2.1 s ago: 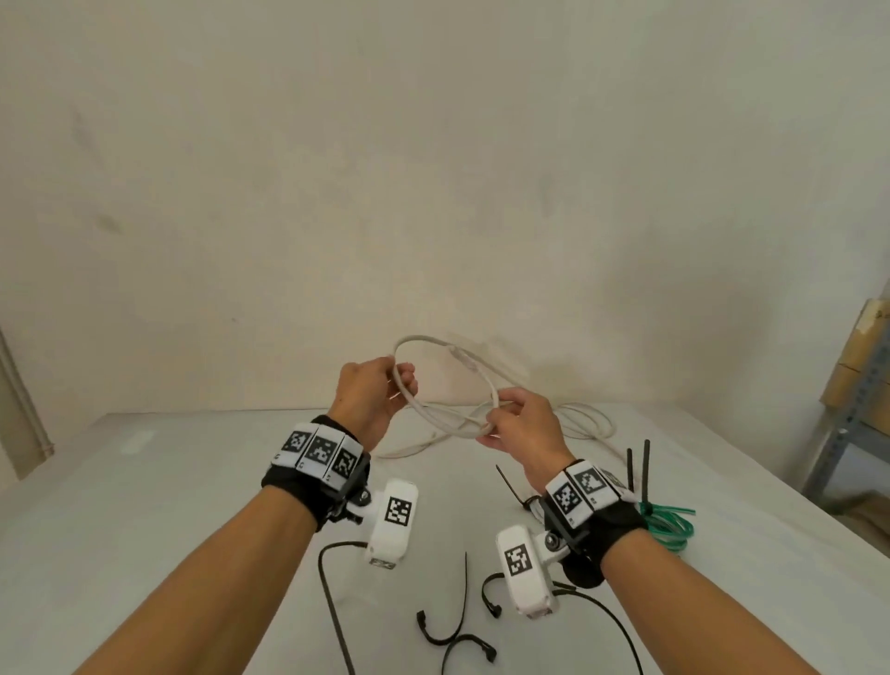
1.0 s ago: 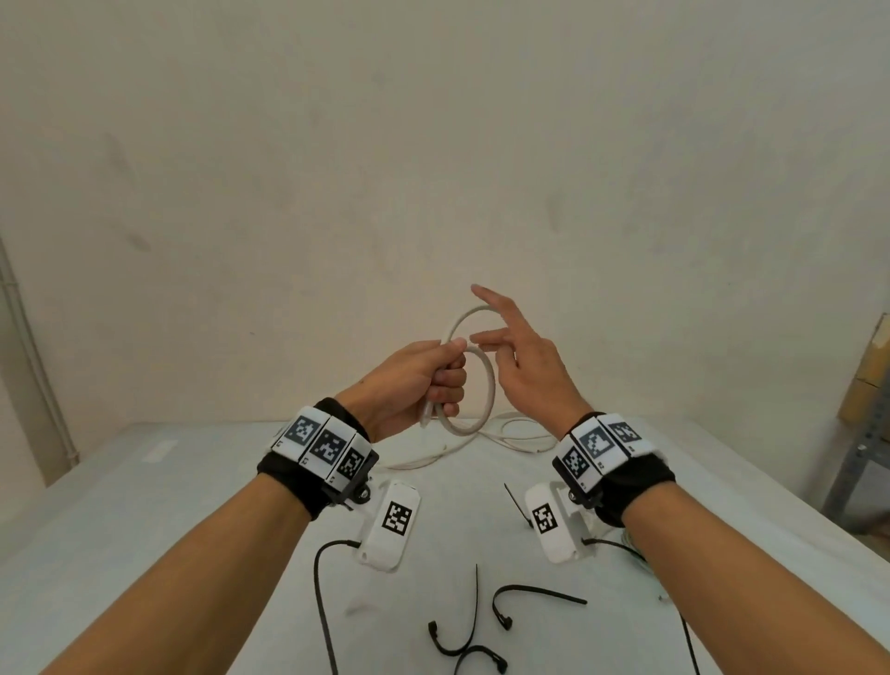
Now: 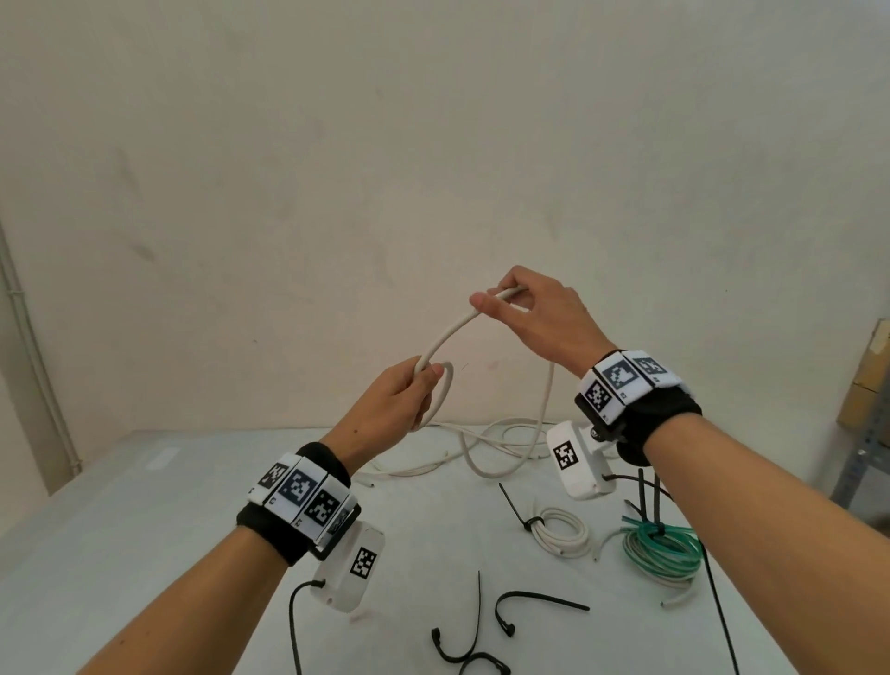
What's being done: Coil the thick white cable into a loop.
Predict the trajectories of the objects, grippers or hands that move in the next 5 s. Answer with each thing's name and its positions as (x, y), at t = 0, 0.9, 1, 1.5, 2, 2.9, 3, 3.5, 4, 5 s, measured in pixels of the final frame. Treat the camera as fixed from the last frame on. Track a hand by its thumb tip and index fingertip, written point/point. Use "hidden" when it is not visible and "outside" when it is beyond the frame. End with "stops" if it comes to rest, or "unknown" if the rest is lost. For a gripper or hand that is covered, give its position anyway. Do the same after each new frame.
thick white cable: (452, 355) (437, 353) (436, 350) (423, 290) (443, 236) (419, 297) (419, 293) (421, 352) (413, 362) (434, 396)
left hand: (437, 365)/(429, 390) (409, 338)/(404, 365) (404, 329)/(403, 358) (395, 262)/(413, 278) (457, 191)/(467, 213) (382, 260)/(402, 283) (380, 256)/(397, 280) (422, 342)/(408, 356) (390, 342)/(389, 358) (427, 373)/(420, 380)
right hand: (476, 293)/(500, 306) (441, 313)/(460, 316) (445, 310)/(460, 311) (459, 309)/(477, 269) (414, 303)/(420, 279) (446, 313)/(442, 352) (445, 308)/(442, 350) (449, 344)/(438, 380) (464, 364)/(447, 420) (453, 353)/(445, 383)

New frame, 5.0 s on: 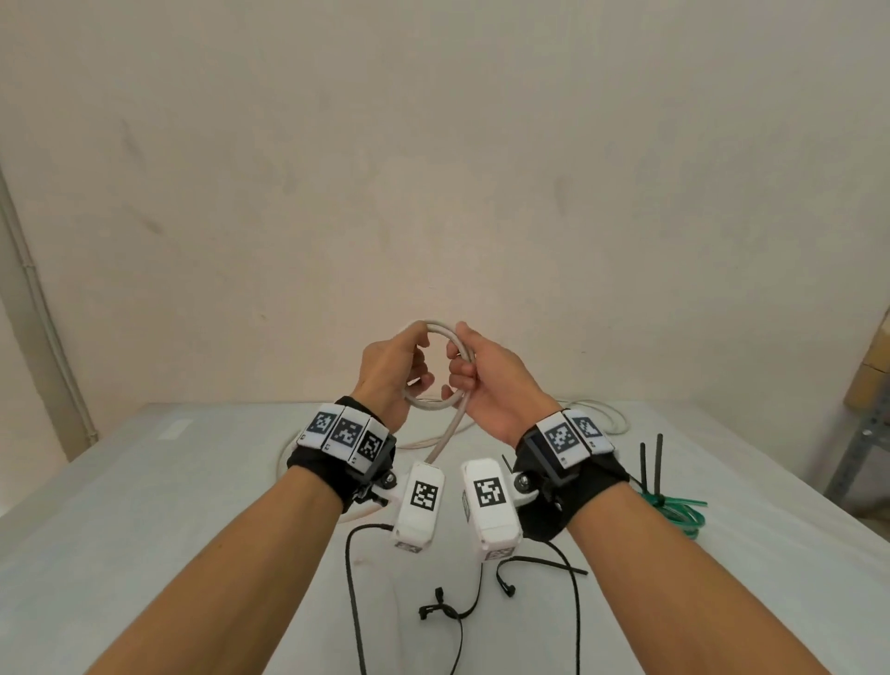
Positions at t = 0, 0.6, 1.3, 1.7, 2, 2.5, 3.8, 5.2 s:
thick white cable: (438, 367) (447, 361) (426, 359) (437, 384) (445, 386) (442, 385) (413, 354) (428, 359)
left hand: (431, 345)/(424, 351) (420, 344)/(396, 404) (352, 344)/(378, 352) (405, 333)/(430, 352) (429, 335)/(446, 359) (423, 320)/(428, 354) (366, 274)/(382, 336) (393, 335)/(409, 331)
right hand: (457, 325)/(449, 354) (475, 319)/(481, 351) (473, 326)/(484, 354) (452, 342)/(469, 370) (450, 341)/(473, 364) (430, 341)/(447, 370) (409, 331)/(411, 337) (445, 314)/(464, 342)

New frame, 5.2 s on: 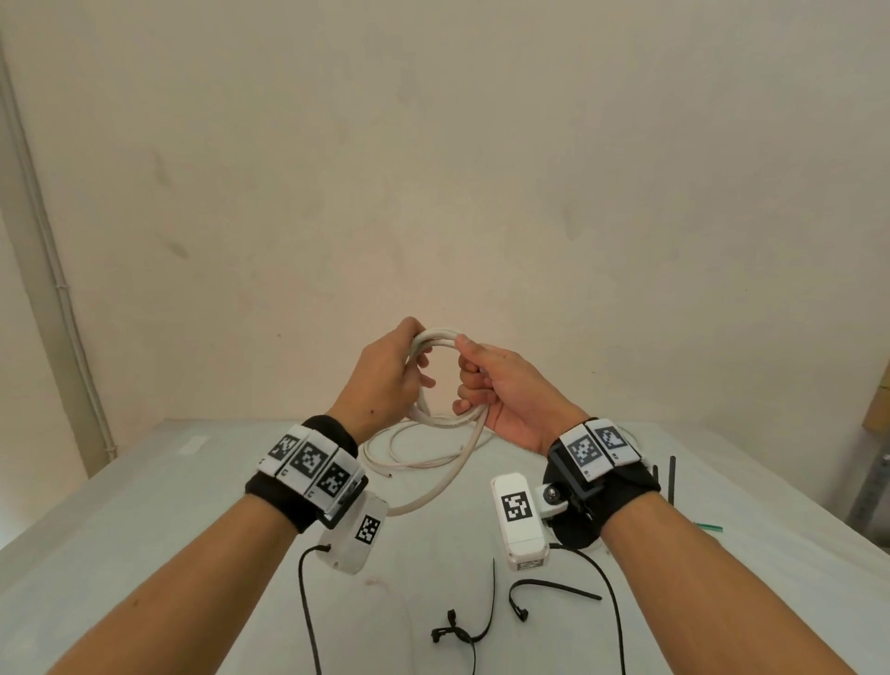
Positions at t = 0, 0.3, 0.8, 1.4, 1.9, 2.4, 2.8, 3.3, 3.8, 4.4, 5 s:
thick white cable: (442, 380) (442, 380) (478, 333) (466, 361) (464, 388) (466, 394) (455, 402) (452, 386) (455, 382) (477, 404) (453, 440)
left hand: (409, 356)/(424, 353) (436, 356)/(430, 367) (426, 335)/(419, 402) (409, 332)/(433, 342) (438, 330)/(456, 361) (460, 365)/(443, 379) (447, 369)/(435, 380) (450, 349)/(439, 363) (464, 346)/(461, 345) (467, 349)/(449, 387) (445, 385)/(419, 415)
right hand: (459, 337)/(478, 364) (466, 337)/(482, 367) (519, 304)/(514, 329) (505, 324)/(520, 356) (468, 345)/(491, 371) (451, 366)/(476, 368) (474, 387)/(484, 338) (457, 353)/(469, 371) (478, 317)/(489, 359) (499, 352)/(499, 389) (507, 471)/(526, 483)

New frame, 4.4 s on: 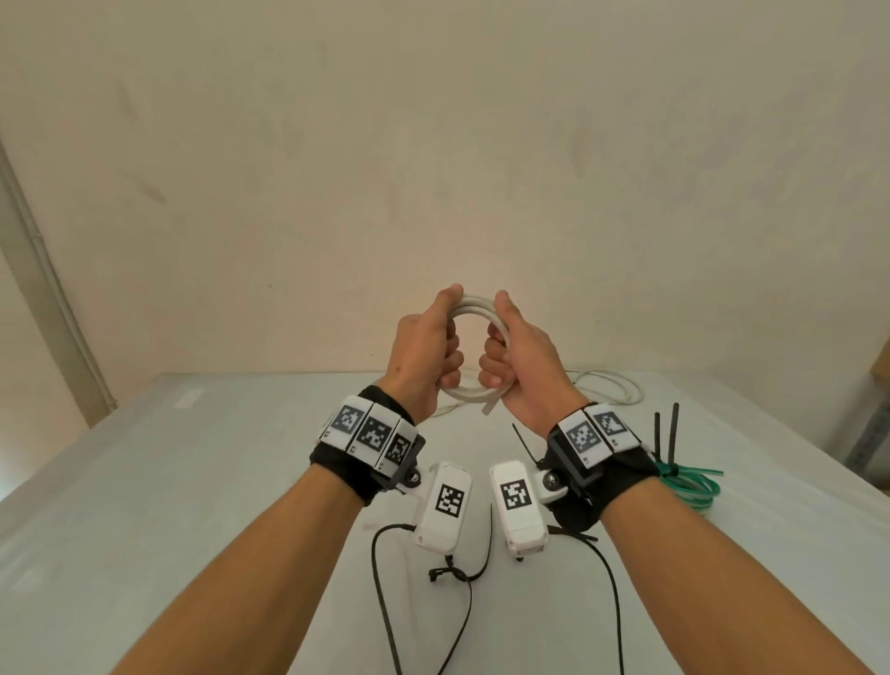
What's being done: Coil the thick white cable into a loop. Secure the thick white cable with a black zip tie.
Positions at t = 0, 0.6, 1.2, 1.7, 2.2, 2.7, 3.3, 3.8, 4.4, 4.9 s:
thick white cable: (473, 349) (448, 387) (443, 407) (415, 384) (425, 392) (429, 389) (436, 388) (439, 380) (442, 415) (448, 434)
black zip tie: (559, 530) (559, 530) (528, 519) (469, 392) (449, 350) (443, 353) (450, 353) (455, 363) (452, 372) (452, 383)
left hand: (462, 291)/(443, 331) (440, 331)/(412, 362) (437, 352)/(406, 378) (410, 319)/(386, 364) (400, 340)/(407, 363) (428, 337)/(440, 353) (438, 345)/(457, 353) (447, 348)/(456, 359) (459, 339)/(466, 364) (447, 370)/(459, 391)
right hand: (497, 294)/(497, 333) (505, 419)/(525, 430) (515, 514)/(511, 506) (476, 368)/(466, 390) (432, 355)/(417, 359) (448, 331)/(456, 345) (457, 332)/(458, 344) (462, 340)/(459, 340) (466, 340)/(465, 345) (492, 337)/(488, 346)

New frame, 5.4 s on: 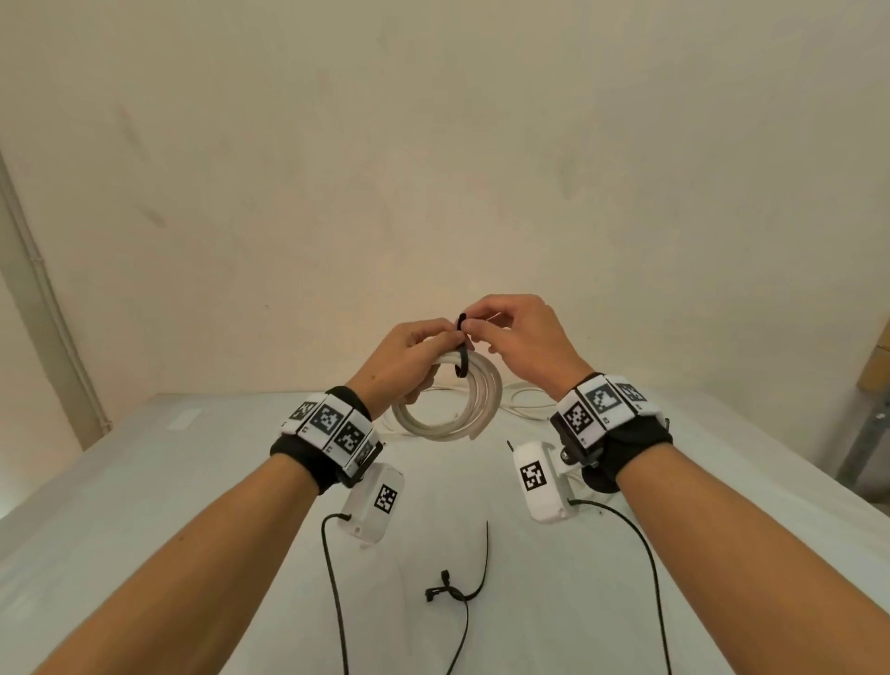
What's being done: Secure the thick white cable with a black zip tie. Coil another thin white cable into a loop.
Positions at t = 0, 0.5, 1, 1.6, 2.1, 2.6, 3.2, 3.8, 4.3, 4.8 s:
thick white cable: (448, 395) (437, 380) (449, 348) (464, 372) (453, 390) (453, 378) (448, 394) (450, 418) (494, 393) (564, 403)
black zip tie: (463, 347) (435, 308) (416, 280) (447, 298) (435, 319) (437, 306) (429, 318) (434, 345) (505, 330) (547, 355)
left hand: (458, 328)/(468, 349) (431, 315)/(450, 324) (420, 287)/(437, 295) (444, 304)/(453, 314) (442, 320)/(446, 350) (430, 305)/(441, 299) (420, 289)/(424, 309) (427, 311)/(429, 333) (480, 354)/(483, 374) (550, 382)/(547, 416)
right hand: (465, 323)/(462, 325) (466, 328)/(462, 365) (492, 304)/(462, 323) (472, 307)/(494, 348) (460, 326)/(480, 367) (455, 311)/(477, 350) (445, 331)/(468, 369) (444, 355)/(467, 391) (510, 352)/(506, 374) (592, 395)/(592, 403)

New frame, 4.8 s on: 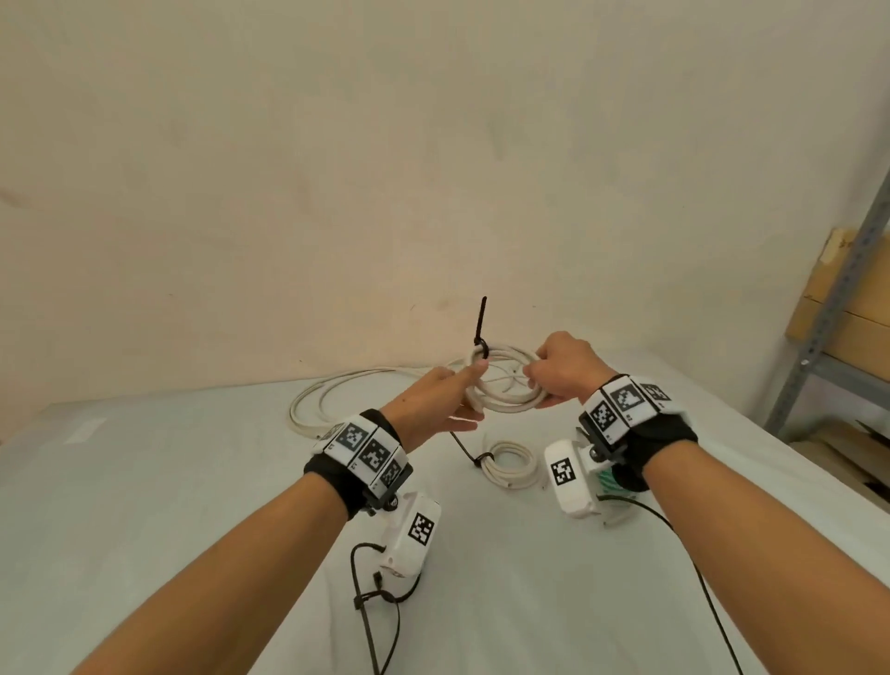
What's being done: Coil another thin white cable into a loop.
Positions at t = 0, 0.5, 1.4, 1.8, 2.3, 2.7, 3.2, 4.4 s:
thick white cable: (503, 379) (526, 413) hidden hidden (533, 425) stops
black zip tie: (480, 330) (514, 385) hidden hidden hidden hidden hidden (489, 384)
thin white cable: (403, 387) (403, 387) (422, 347) (400, 319) (378, 290) (312, 292) (286, 285) (313, 351)
left hand: (483, 359)/(483, 396) (434, 388)/(441, 406) (395, 360)/(405, 343) (407, 326)/(407, 337) (340, 318)/(327, 299) (312, 227)/(306, 271) (256, 226)/(282, 257) (312, 332)/(333, 336)
right hand: (529, 369)/(531, 377) (548, 396)/(563, 378) (462, 344)/(462, 347) (423, 266)/(436, 270) (427, 209)/(409, 227) (378, 225)/(369, 254) (339, 264)/(356, 323) (356, 336)/(345, 334)

